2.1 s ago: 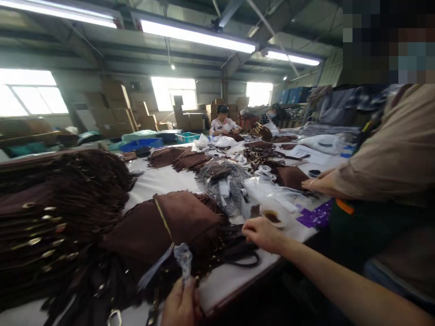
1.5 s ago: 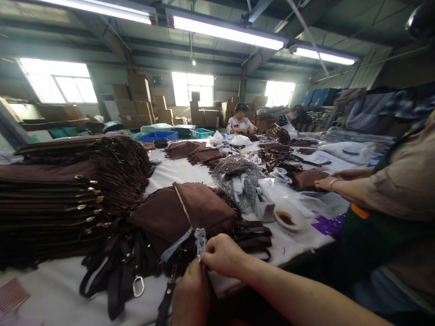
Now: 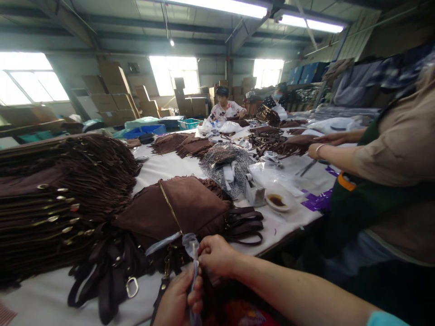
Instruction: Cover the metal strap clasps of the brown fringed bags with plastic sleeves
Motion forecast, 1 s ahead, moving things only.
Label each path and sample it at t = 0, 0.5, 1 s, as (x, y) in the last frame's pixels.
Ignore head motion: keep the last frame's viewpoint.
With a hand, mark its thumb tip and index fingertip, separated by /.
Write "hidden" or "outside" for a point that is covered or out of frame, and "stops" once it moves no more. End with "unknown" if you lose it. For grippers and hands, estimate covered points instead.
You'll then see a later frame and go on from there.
long clear plastic sleeve: (194, 263) (194, 261) (201, 275)
right hand: (201, 264)/(195, 259) (196, 261)/(199, 269) (197, 265)/(202, 270)

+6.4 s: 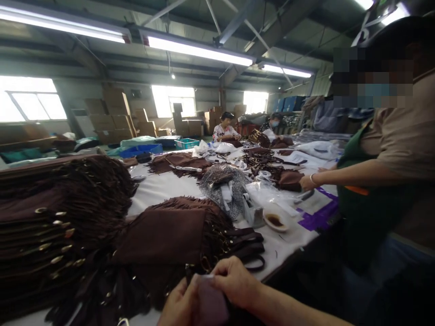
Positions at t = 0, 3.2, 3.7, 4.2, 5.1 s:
small clear plastic sleeve: (211, 301) (202, 324) (192, 321) outside outside
left hand: (200, 277)/(202, 281) (188, 290)/(197, 300) outside (183, 292)/(189, 306) (197, 280)/(191, 299)

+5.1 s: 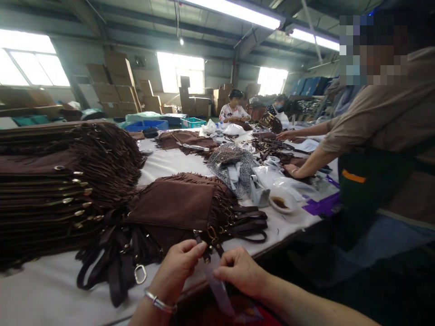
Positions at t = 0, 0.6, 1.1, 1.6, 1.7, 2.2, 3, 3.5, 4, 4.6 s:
small clear plastic sleeve: (217, 283) (213, 285) (209, 290) (201, 266) (200, 263) (208, 263) (195, 254) (190, 245) (193, 250) (191, 243)
left hand: (206, 241)/(199, 256) (205, 245)/(203, 257) (204, 265)/(205, 271) unknown
right hand: (216, 274)/(222, 279) (209, 265)/(218, 272) (213, 268)/(220, 280) (208, 250)/(204, 251) (206, 246)/(203, 252) (209, 236)/(211, 248) (199, 242)/(201, 252) (198, 240)/(194, 238) (197, 233)/(195, 239) (198, 241)/(198, 244)

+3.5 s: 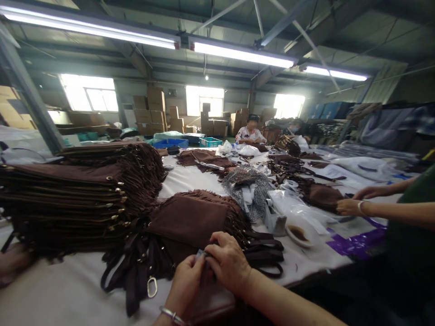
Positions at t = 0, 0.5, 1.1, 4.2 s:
left hand: (208, 252)/(209, 260) (208, 248)/(211, 259) (209, 252)/(208, 267) (213, 259)/(213, 273)

